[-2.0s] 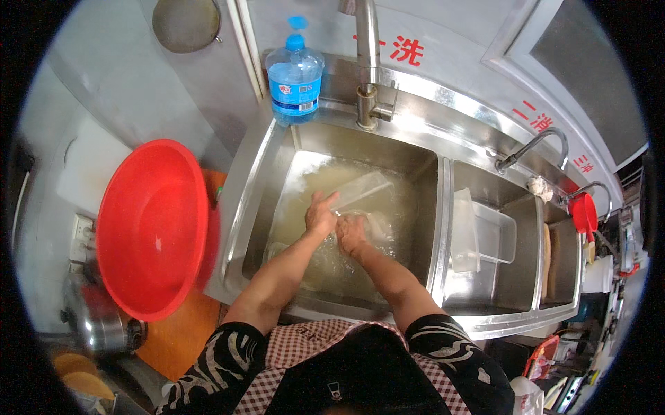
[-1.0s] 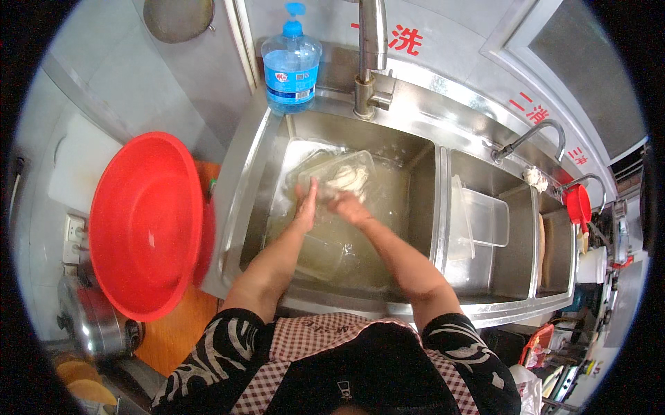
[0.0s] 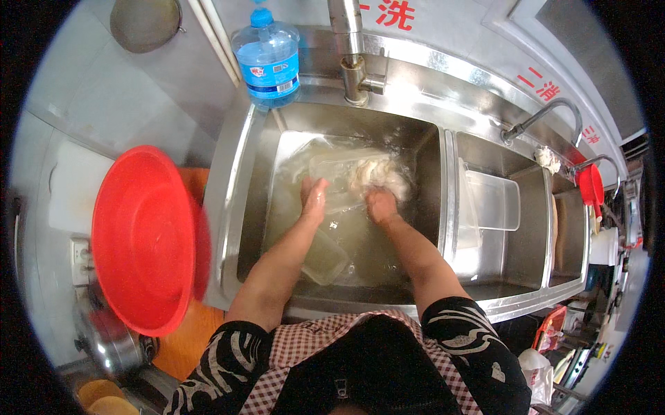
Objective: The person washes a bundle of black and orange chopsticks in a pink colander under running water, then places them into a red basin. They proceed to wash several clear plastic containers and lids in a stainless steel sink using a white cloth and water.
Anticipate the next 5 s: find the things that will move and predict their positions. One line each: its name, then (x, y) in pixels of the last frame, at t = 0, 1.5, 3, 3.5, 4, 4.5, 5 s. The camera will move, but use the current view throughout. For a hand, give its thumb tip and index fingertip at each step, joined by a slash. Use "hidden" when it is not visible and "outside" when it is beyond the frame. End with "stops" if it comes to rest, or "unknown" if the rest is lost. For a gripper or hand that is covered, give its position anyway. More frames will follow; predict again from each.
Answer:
clear plastic container: (348, 179) (340, 179) (344, 165) (344, 167) (340, 169) (350, 172) (305, 178)
white cloth: (376, 177) (359, 183) (353, 188) (348, 192) (343, 194) (353, 185) (353, 183)
left hand: (318, 181)/(316, 181) (316, 178)/(294, 159) (337, 195)/(323, 188) (326, 186)/(321, 192) (327, 194)/(314, 189) (328, 192)/(311, 176) (307, 208)/(293, 187)
right hand: (368, 200)/(364, 196) (347, 203)/(348, 199) (341, 214)/(340, 209) (340, 223)/(327, 213) (332, 222)/(319, 211) (352, 214)/(343, 208) (343, 212)/(333, 200)

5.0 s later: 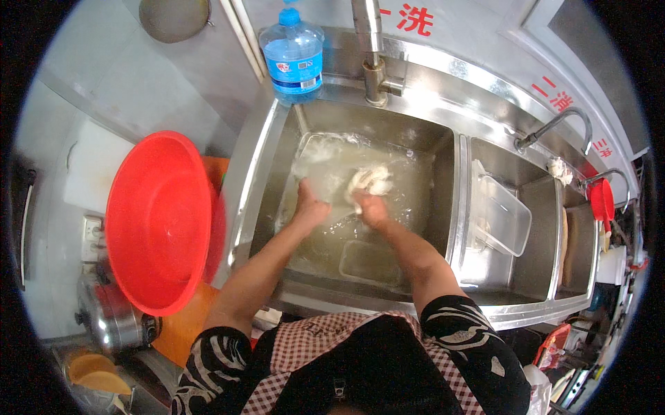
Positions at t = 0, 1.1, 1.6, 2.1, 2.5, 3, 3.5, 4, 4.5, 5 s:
clear plastic container: (324, 174) (348, 191) (366, 193) (349, 200) (349, 194) (364, 213) (370, 201) (365, 197) (355, 195) (358, 200)
white cloth: (370, 184) (364, 183) (371, 198) (374, 197) (367, 189) (376, 217) (373, 204) (365, 197) (359, 190) (364, 194)
left hand: (324, 203)/(312, 182) (324, 206)/(323, 165) (341, 197)/(338, 160) (330, 193)/(309, 182) (330, 191)/(313, 180) (327, 188)/(326, 189) (325, 187)/(332, 193) (333, 178)/(329, 176) (337, 181)/(330, 160) (346, 189)/(343, 163)
right hand: (358, 211)/(350, 198) (368, 195)/(363, 181) (354, 208)/(354, 198) (336, 199)/(335, 184) (372, 188)/(372, 185) (334, 226)/(334, 222) (332, 201)/(337, 199) (336, 210)/(334, 200) (359, 199)/(358, 193) (362, 210)/(364, 205)

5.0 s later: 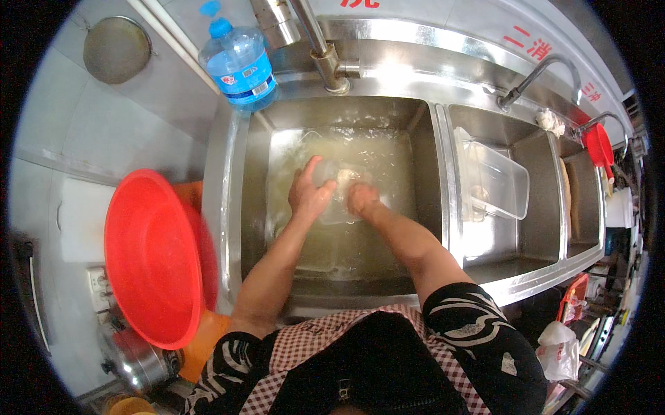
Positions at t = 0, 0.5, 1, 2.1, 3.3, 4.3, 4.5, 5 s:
clear plastic container: (343, 194) (348, 186) (346, 199) (345, 190) (347, 186) (345, 185) (346, 193) (363, 249)
white cloth: (351, 184) (354, 180) (358, 184) (355, 192) (380, 176) (369, 169) (369, 164) (356, 219)
left hand: (327, 184)/(319, 159) (329, 188)/(319, 158) (328, 196)/(327, 163) (320, 180)/(309, 158) (343, 219)/(336, 207) (339, 203)/(344, 198) (345, 204)/(353, 190) (355, 229)/(359, 204)
right hand: (351, 201)/(353, 195) (352, 197)/(356, 185) (353, 203)/(356, 196) (357, 211)/(357, 204) (385, 177)/(379, 169) (356, 141)/(351, 151) (351, 135)/(348, 147) (338, 241)/(336, 219)

